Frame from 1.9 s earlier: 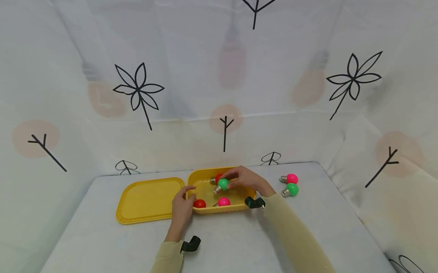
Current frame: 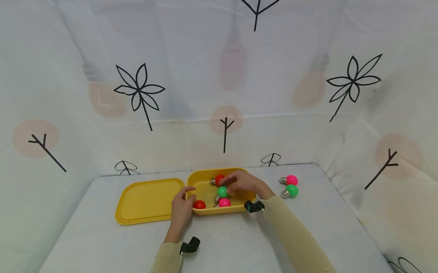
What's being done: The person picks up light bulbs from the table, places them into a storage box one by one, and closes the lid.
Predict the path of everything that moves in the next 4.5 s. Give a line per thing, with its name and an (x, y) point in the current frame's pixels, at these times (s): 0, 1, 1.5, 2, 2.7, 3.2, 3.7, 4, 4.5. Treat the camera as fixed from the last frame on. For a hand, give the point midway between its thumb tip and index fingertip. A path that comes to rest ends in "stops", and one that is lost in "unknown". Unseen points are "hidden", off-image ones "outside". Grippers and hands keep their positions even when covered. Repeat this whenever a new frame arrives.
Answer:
right hand: (229, 189) (228, 184) (229, 181) (237, 178) (252, 177) (265, 177) (280, 179) (291, 181) (300, 184)

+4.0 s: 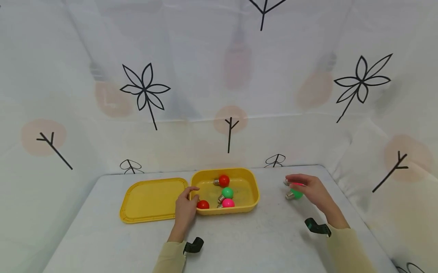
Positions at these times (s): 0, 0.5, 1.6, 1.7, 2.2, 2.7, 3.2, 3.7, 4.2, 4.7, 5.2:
green light bulb: (296, 194) (296, 194) (294, 196) (294, 196) (293, 197) (293, 197) (293, 196) (291, 196) (287, 196) (282, 194) (279, 193)
right hand: (296, 182) (305, 186) (302, 197) (301, 198) (301, 198) (302, 199) (301, 198) (298, 197) (294, 196) (290, 194) (286, 194)

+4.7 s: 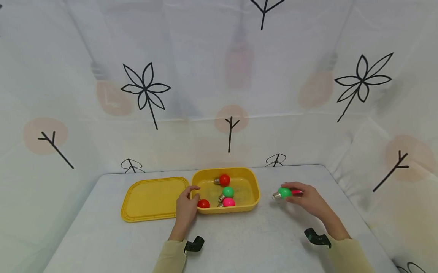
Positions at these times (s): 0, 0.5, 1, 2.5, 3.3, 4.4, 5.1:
green light bulb: (283, 193) (279, 193) (275, 190) (272, 185) (269, 183) (257, 180) (244, 183)
right hand: (290, 193) (286, 193) (282, 191) (278, 186) (276, 183) (264, 181) (251, 183)

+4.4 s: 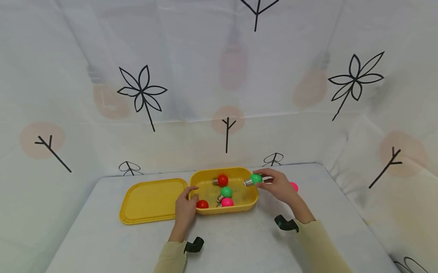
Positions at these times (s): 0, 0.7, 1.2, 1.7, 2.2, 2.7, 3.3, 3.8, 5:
green light bulb: (255, 180) (242, 182) (236, 182) (236, 178) (233, 177) (231, 177) (228, 179) stops
right hand: (261, 180) (248, 183) (243, 183) (242, 178) (240, 176) (237, 176) (235, 178) stops

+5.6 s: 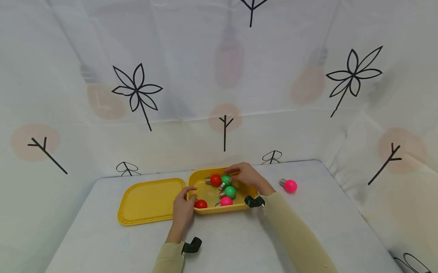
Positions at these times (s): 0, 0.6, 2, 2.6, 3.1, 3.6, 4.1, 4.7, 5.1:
right hand: (232, 177) (232, 175) (249, 171) (261, 172) (273, 172) (287, 173) (300, 178) (300, 183) (297, 185)

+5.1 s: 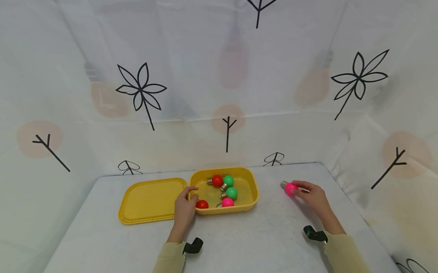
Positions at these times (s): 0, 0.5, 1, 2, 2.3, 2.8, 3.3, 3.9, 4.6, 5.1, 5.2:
pink light bulb: (289, 188) (289, 188) (288, 189) (288, 188) (288, 188) (286, 187) (284, 186) (281, 186) (276, 186) stops
right hand: (300, 187) (298, 188) (297, 189) (296, 189) (296, 189) (295, 188) (293, 187) (290, 186) (285, 187) (283, 188) (282, 188)

